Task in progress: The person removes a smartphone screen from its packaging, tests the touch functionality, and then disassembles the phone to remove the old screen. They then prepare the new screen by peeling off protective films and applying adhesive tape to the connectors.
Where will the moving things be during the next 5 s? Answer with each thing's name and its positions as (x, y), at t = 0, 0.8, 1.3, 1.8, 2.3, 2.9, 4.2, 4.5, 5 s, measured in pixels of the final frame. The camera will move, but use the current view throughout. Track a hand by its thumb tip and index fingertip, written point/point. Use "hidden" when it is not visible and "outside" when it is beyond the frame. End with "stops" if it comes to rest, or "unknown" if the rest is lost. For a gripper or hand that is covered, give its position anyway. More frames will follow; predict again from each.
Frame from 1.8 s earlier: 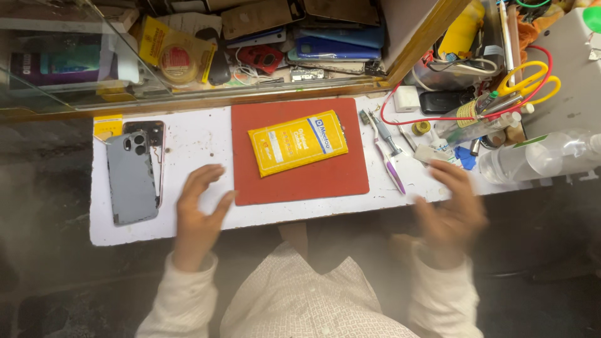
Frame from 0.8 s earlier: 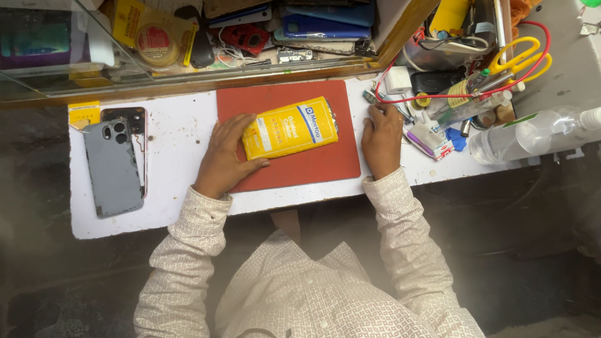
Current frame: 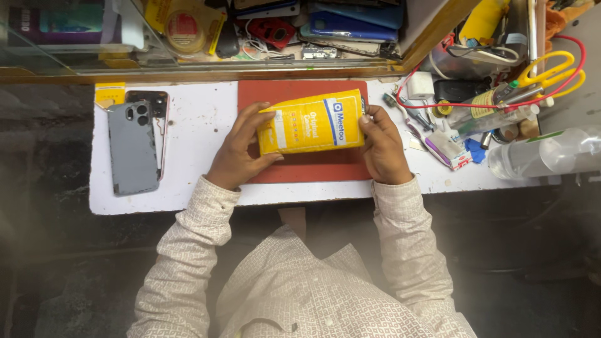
yellow Meetoo screen package: (311, 123) (284, 135) (281, 132) (263, 142) (199, 130) (209, 127) stops
backless smartphone with Meetoo screen film: (362, 103) (343, 128) (352, 124) (341, 123) (357, 123) (338, 134) (318, 121) (314, 119) (301, 130)
left hand: (283, 159)/(275, 113) (257, 173)/(255, 120) (254, 173)/(249, 121) (239, 183)/(221, 141) (198, 173)/(163, 146) (221, 163)/(192, 149) (310, 135)/(305, 121) (308, 137)/(303, 118) (303, 147)/(289, 126)
right hand: (363, 118)/(357, 109) (356, 133)/(347, 124) (357, 135)/(355, 121) (354, 133)/(360, 113) (373, 129)/(379, 107) (348, 125)/(347, 104) (341, 136)/(336, 115) (342, 133)/(343, 112) (321, 175)/(330, 134)

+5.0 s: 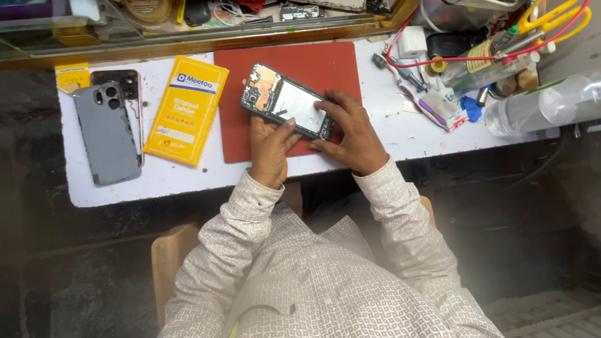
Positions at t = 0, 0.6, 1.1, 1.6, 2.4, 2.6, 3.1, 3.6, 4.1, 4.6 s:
backless smartphone with Meetoo screen film: (288, 102) (295, 108) (299, 78) (299, 86) (301, 86) (302, 86) (306, 78) (306, 76) (305, 81) (314, 75)
left hand: (292, 121)/(276, 99) (274, 106)/(278, 98) (289, 78)/(274, 58) (295, 77)/(290, 58) (300, 78)/(294, 57) (301, 77)/(295, 57) (297, 71)/(296, 57) (270, 55)/(316, 58) (269, 60)/(321, 62) (281, 71)/(302, 53)
right hand: (314, 149)/(319, 104) (324, 143)/(320, 102) (327, 105)/(325, 85) (328, 99)/(321, 86) (325, 92)/(321, 86) (325, 93)/(321, 87) (326, 100)/(322, 85) (325, 94)/(316, 83) (323, 98)/(313, 89) (328, 99)/(328, 82)

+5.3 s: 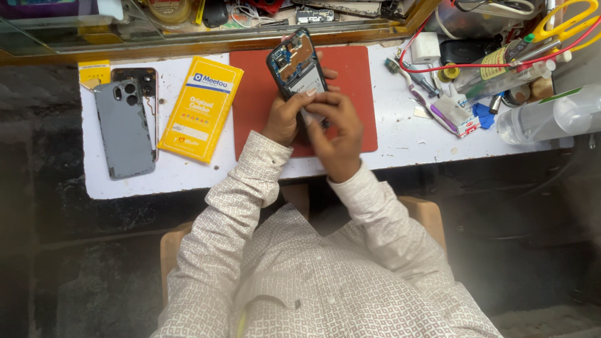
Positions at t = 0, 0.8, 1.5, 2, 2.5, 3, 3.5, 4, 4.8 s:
backless smartphone with Meetoo screen film: (300, 79) (312, 94) (303, 87) (311, 77) (311, 100) (309, 109) (306, 111) stops
left hand: (311, 91)/(318, 55) (318, 111)/(323, 89) (309, 89)/(321, 76) (281, 74)/(311, 69) (302, 106)/(297, 85) (306, 117)/(303, 104) (309, 120)/(306, 108) stops
right hand: (309, 118)/(310, 104) (342, 77)/(333, 74) (323, 102)/(327, 86) (339, 106)/(334, 84) (345, 111)/(335, 95) (343, 111)/(335, 103) (335, 109)/(331, 104) stops

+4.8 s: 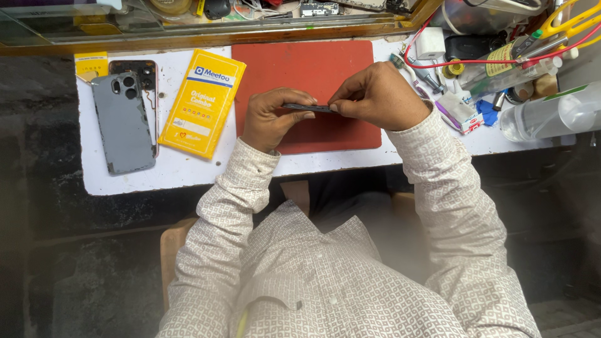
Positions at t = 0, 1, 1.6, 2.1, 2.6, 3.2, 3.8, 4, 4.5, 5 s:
backless smartphone with Meetoo screen film: (308, 108) (329, 86) (317, 75) stops
left hand: (312, 117)/(309, 105) (323, 81)/(314, 57) (286, 51)/(333, 57) (281, 55)/(332, 59) stops
right hand: (337, 107)/(335, 101) (345, 96)/(342, 87) (338, 78)/(324, 77) (318, 144)/(329, 113) (310, 155)/(316, 124) (309, 150)/(313, 115) (306, 132)/(316, 93) (298, 128)/(308, 91) (310, 125)/(321, 90) (311, 129)/(322, 93)

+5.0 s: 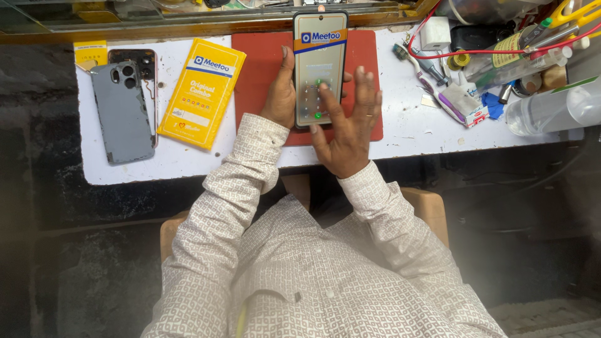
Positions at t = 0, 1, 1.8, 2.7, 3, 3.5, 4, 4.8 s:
right hand: (312, 121)/(324, 85) (314, 128)/(315, 98) (328, 132)/(327, 105) (360, 131)/(369, 105) (359, 131)/(369, 104) (330, 148)/(327, 124) (329, 144)/(331, 115) (327, 142)/(334, 112)

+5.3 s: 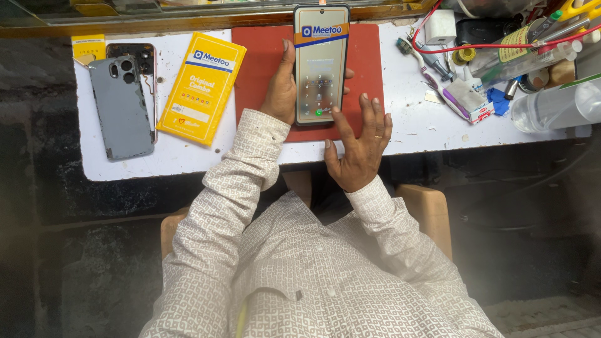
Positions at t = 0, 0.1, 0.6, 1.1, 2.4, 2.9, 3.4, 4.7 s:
right hand: (328, 138)/(334, 110) (328, 138)/(336, 108) (328, 138)/(334, 109) (327, 138)/(332, 111) (313, 144)/(318, 114) (319, 141)/(327, 110) (306, 121)/(315, 82) (316, 130)/(320, 98)

